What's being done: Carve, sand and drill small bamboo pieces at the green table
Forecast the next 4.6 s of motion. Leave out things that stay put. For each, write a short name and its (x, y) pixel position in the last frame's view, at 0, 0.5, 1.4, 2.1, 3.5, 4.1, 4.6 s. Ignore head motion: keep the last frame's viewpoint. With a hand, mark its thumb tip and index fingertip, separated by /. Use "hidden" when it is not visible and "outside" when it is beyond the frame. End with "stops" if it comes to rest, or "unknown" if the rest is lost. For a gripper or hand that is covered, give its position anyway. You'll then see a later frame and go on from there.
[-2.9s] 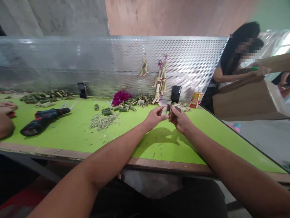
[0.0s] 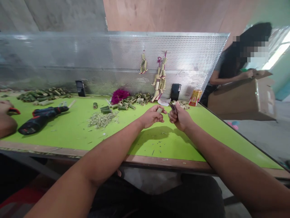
short pale bamboo piece: (160, 110) (164, 116) (156, 113) (162, 112) (162, 115) stops
dark folded sandpaper: (173, 107) (171, 116) (167, 111) (167, 111) (165, 114) (167, 109) (166, 110)
left hand: (165, 116)/(165, 109) (169, 116)/(168, 115) (158, 107)/(161, 106) (166, 116)/(165, 104) (168, 120)/(167, 114) (167, 116)/(167, 112) (168, 117)/(167, 111)
right hand: (176, 101)/(176, 113) (166, 109)/(169, 119) (165, 112)/(168, 116) (166, 110)/(167, 114) stops

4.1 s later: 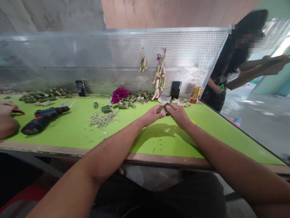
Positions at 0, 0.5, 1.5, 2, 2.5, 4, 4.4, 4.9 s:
short pale bamboo piece: (163, 111) (163, 112) (163, 114) (157, 101) hidden (163, 113) stops
left hand: (167, 114)/(167, 110) (168, 114)/(167, 109) (169, 115)/(168, 109) (161, 103)/(159, 98) unknown

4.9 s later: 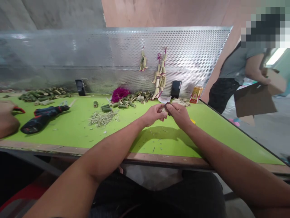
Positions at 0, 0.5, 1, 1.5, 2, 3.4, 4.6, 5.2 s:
short pale bamboo piece: (164, 111) (163, 108) (164, 111) (156, 102) (162, 103) (159, 97) (165, 107) (165, 109)
left hand: (170, 114)/(169, 108) (168, 111)/(168, 105) (170, 114)/(169, 108) (159, 101)/(161, 96) (165, 104)/(168, 99) (163, 101)/(164, 95) (167, 113)/(169, 102) (169, 115)/(167, 107)
right hand: (168, 104)/(169, 112) (167, 106)/(168, 112) (168, 104)/(170, 112) (168, 105)/(170, 113) (169, 106)/(171, 113) (168, 105)/(171, 113) (174, 101)/(174, 112) (172, 101)/(170, 109)

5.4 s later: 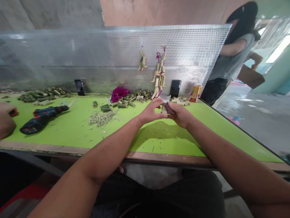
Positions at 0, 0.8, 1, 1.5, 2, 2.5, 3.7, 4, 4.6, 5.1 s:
short pale bamboo piece: (164, 110) (163, 112) (161, 106) (162, 106) (163, 114) (162, 107) (160, 104) (163, 114) (164, 114) (163, 111)
left hand: (168, 115)/(167, 105) (168, 116)/(166, 110) (166, 112)/(165, 106) (167, 111)/(166, 105) (170, 116)/(168, 111) (166, 115)/(165, 109) (164, 109)/(164, 103) (170, 118)/(168, 113) (170, 117)/(169, 112) (169, 115)/(168, 109)
right hand: (169, 103)/(165, 106) (167, 105)/(169, 113) stops

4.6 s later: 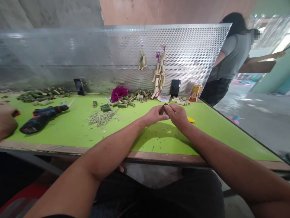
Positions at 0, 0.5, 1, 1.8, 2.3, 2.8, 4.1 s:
short pale bamboo piece: (164, 113) (163, 111) (161, 105) (165, 111) (164, 106) (157, 100) (163, 108)
left hand: (170, 116)/(169, 111) (169, 115)/(168, 109) (166, 109)/(166, 103) (171, 114)/(170, 107) (168, 111)/(168, 104) (161, 101)/(162, 96) (168, 114)/(167, 104)
right hand: (166, 106)/(170, 113) (167, 106)/(170, 113) (168, 105)/(171, 113) (168, 104)/(172, 112) (168, 105)/(171, 112) (168, 105)/(172, 113) (168, 103)/(163, 108)

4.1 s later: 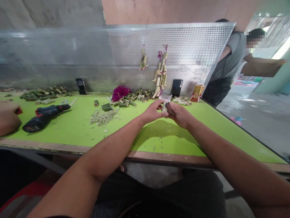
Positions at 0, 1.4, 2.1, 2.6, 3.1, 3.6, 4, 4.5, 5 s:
short pale bamboo piece: (164, 107) (168, 111) (167, 109) (168, 111) (166, 110) (162, 101) (166, 106) (166, 112) (165, 111)
left hand: (169, 114)/(168, 104) (173, 115)/(173, 111) (172, 111)/(172, 107) (174, 115)/(174, 109) (171, 113)/(171, 107) (166, 104)/(168, 101) (171, 110)/(171, 104) (172, 115)/(171, 109) (171, 116)/(170, 107)
right hand: (169, 103)/(164, 108) (170, 104)/(174, 111) (172, 104)/(175, 112) (171, 104)/(175, 112) (170, 105)/(172, 113) (171, 104)/(173, 112) (171, 104)/(173, 111) (168, 106)/(171, 113) (168, 107)/(170, 114)

